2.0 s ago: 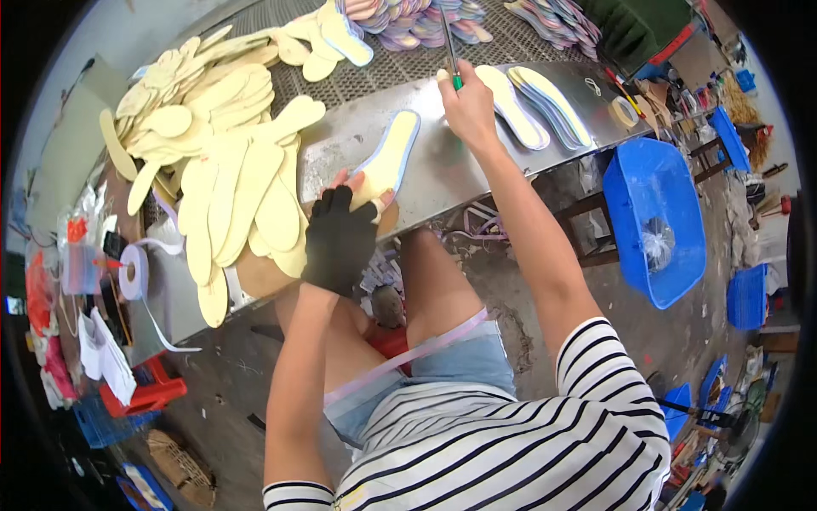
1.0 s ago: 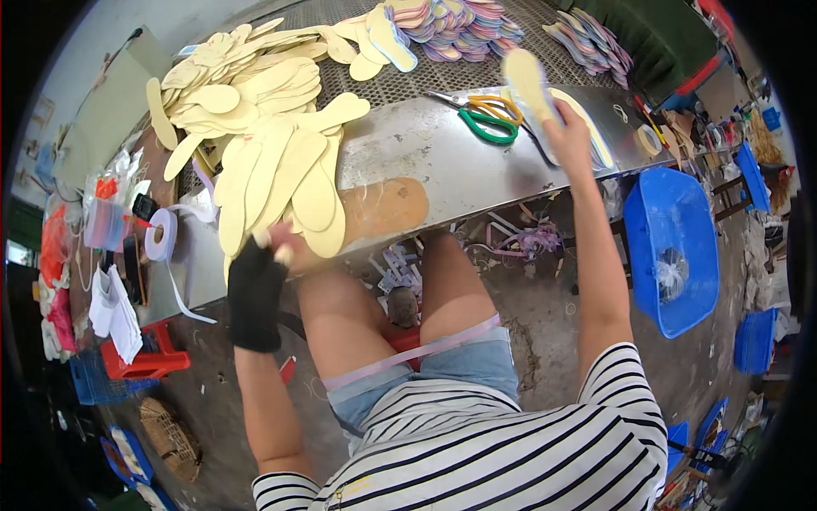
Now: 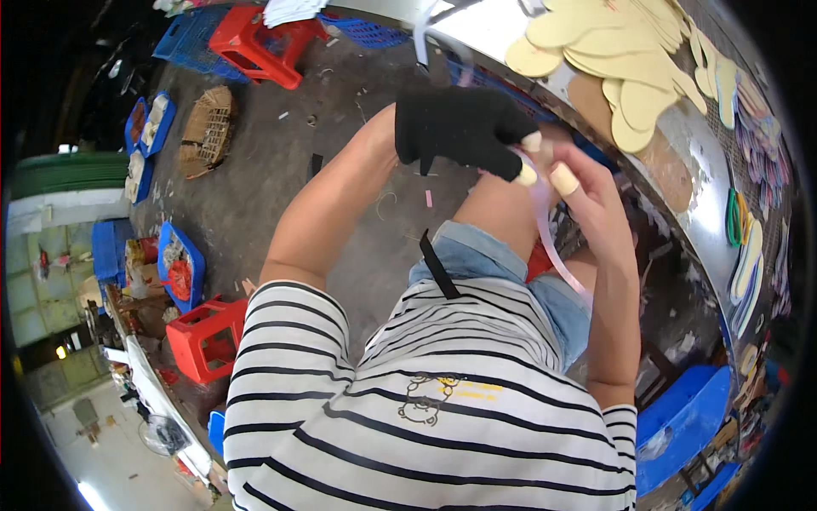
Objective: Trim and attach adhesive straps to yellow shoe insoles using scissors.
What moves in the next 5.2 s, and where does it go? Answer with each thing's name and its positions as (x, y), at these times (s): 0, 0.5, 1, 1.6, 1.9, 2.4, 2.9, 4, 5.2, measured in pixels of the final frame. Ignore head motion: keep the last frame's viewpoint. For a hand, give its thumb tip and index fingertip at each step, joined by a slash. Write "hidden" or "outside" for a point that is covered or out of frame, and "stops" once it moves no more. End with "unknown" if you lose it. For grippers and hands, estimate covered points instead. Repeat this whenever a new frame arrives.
scissors with green and orange handles: (734, 211) (734, 211) (734, 211) (737, 201) (738, 212) (738, 212) (738, 212) (738, 212) (698, 259)
long lilac adhesive strap: (546, 230) (522, 159) (591, 206) (666, 234) (623, 274) (607, 296) (612, 181) (643, 217) (572, 234)
left hand: (520, 174)/(514, 159) (414, 107)/(413, 104) (540, 154)/(550, 145) (581, 187)/(587, 172) (600, 272)/(607, 268) (562, 294)/(579, 282) (586, 89)/(607, 60) (636, 230)/(616, 256) (609, 190)/(610, 193)
right hand: (565, 180)/(555, 162) (624, 230)/(622, 235) (663, 227)/(662, 215) (737, 216)/(745, 211) (725, 245)/(731, 237) (606, 301)/(611, 281) (596, 292)/(588, 284) (664, 218)/(658, 198) (687, 257)/(695, 254)

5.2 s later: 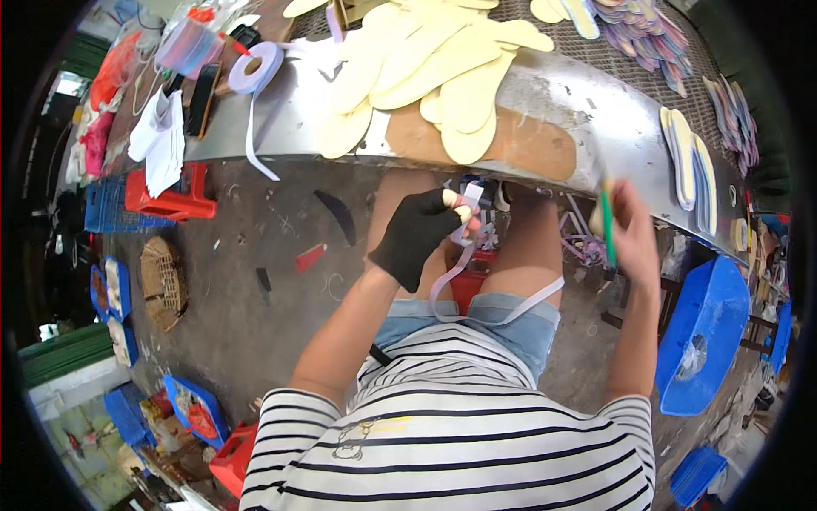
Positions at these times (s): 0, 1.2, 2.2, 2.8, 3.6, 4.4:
scissors with green and orange handles: (606, 211) (622, 142) stops
long lilac adhesive strap: (447, 278) (511, 220) (468, 224) (501, 273) (504, 252) (510, 265)
yellow insole: (411, 51) (411, 51) (353, 62) (462, 122) (464, 152) (454, 159)
left hand: (465, 213)/(472, 211) (498, 148)/(494, 122) (294, 50)/(326, 24) (444, 129)/(444, 100) (469, 179)/(462, 136) (499, 155)/(504, 117)
right hand: (594, 214)/(603, 203) (524, 179)/(517, 155) (493, 92)/(479, 97) (520, 209)/(517, 203) (537, 163)/(531, 137) (504, 168)/(513, 161)

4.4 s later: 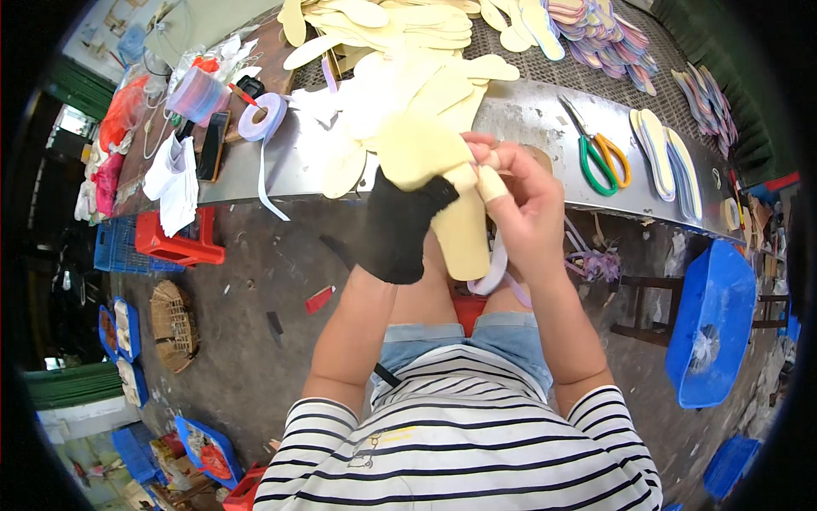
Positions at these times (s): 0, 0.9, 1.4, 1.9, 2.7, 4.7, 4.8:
long lilac adhesive strap: (495, 268) (438, 154) (443, 204) (454, 205) (524, 253) (446, 168) (419, 166)
yellow insole: (440, 185) (410, 164) (376, 170) (407, 153) (432, 182) (435, 199) (416, 187)
left hand: (469, 173)/(474, 144) (453, 185)/(440, 144) (392, 160)/(415, 147) (453, 161)/(446, 150) (375, 147)/(316, 103) (423, 140)/(442, 123) (435, 182)/(451, 158)
right hand: (477, 184)/(483, 177) (460, 184)/(462, 183) (467, 216)/(462, 210) (465, 225)/(470, 230) (498, 222)/(507, 222) (457, 200)/(462, 204) (448, 187)/(445, 188)

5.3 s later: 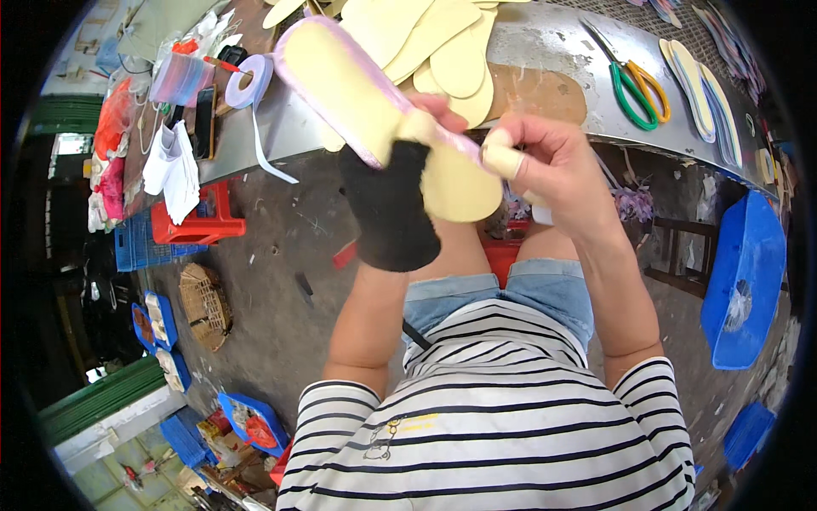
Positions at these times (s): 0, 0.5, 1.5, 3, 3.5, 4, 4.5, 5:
scissors with green and orange handles: (628, 79) (623, 82) (557, 200) (597, 102) stops
long lilac adhesive strap: (466, 147) (448, 218) (552, 226) stops
yellow insole: (389, 121) (335, 257) (430, 173) (504, 185) (504, 204) (520, 229) (497, 190) (484, 145)
left hand: (423, 119)/(433, 107) (304, 182)/(314, 180) (408, 145)/(441, 136) (493, 107)/(499, 112) (463, 87)/(509, 89) (496, 141)/(508, 143) (489, 145)/(499, 139) (461, 127)/(471, 122)
right hand: (495, 147)/(490, 149) (639, 100)/(646, 85) (544, 223)/(571, 205) (524, 135)/(536, 146) (515, 184)/(512, 191) (532, 127)/(528, 138) (521, 131)/(521, 151) (519, 155)/(523, 171)

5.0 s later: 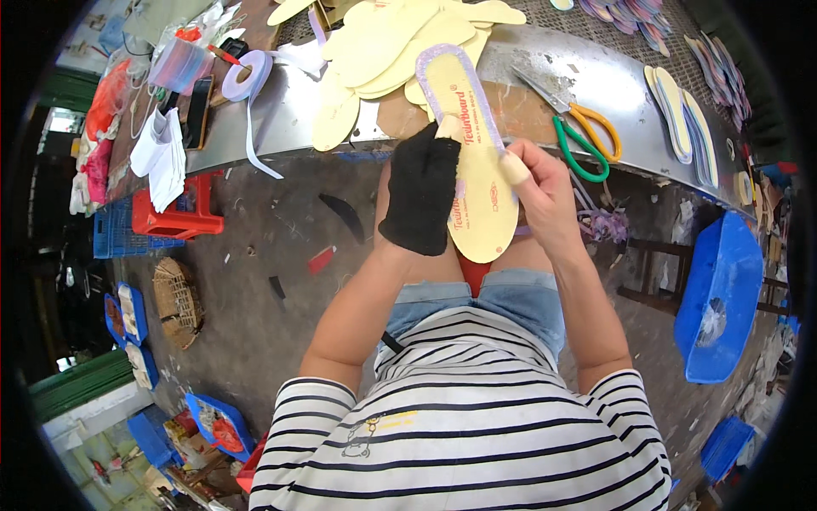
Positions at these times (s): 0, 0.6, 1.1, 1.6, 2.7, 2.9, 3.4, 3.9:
long lilac adhesive strap: (523, 231) (523, 231) (523, 231) (519, 206) (494, 171) (507, 167) (489, 173) (484, 172)
yellow insole: (470, 153) (486, 168) (484, 141) (669, 113) stops
yellow insole: hidden hidden hidden hidden hidden hidden (382, 4) (384, 23)
left hand: (449, 136)/(459, 132) (476, 163)/(484, 163) (467, 153)/(480, 161) (430, 140)/(452, 137) (408, 62)/(401, 41) (406, 45)/(396, 25) (354, 7)/outside (368, 54)/(356, 26)
right hand: (501, 164)/(504, 179) (513, 191)/(519, 203) (535, 157)/(526, 155) (687, 137)/(681, 129) (537, 104)/(531, 97) (538, 89)/(537, 86) (436, 83)/(432, 71) (434, 82)/(435, 75)

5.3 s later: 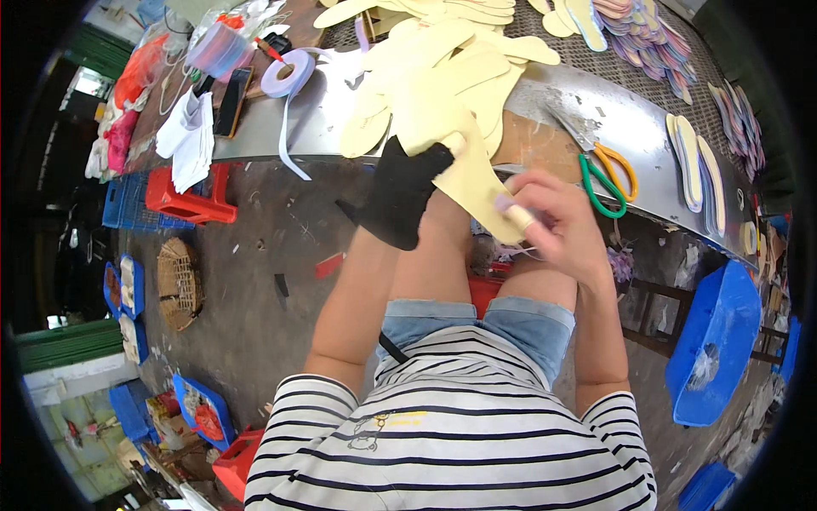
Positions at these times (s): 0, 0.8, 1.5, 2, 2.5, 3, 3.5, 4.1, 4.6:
long lilac adhesive strap: (511, 217) (516, 240) (515, 238) (526, 221) (502, 162) (488, 103) (462, 144) (483, 155) (507, 218)
yellow insole: (457, 160) (468, 174) (471, 173) (480, 173) (467, 158) (457, 118) (410, 112) (447, 112) (487, 137)
left hand: (457, 141)/(454, 112) (486, 182)/(475, 147) (493, 184)/(481, 145) (501, 147)/(510, 123) (486, 131)/(490, 104) (472, 132)/(478, 100) (434, 105)/(446, 88) (478, 133)/(476, 122) (505, 182)/(504, 159)
right hand: (519, 216)/(511, 208) (530, 163)/(518, 152) (514, 159)/(509, 145) (501, 149)/(503, 151) (511, 181)/(511, 174) (489, 139)/(485, 137) (501, 184)/(495, 187) (477, 181)/(496, 190) (520, 134)/(524, 148)

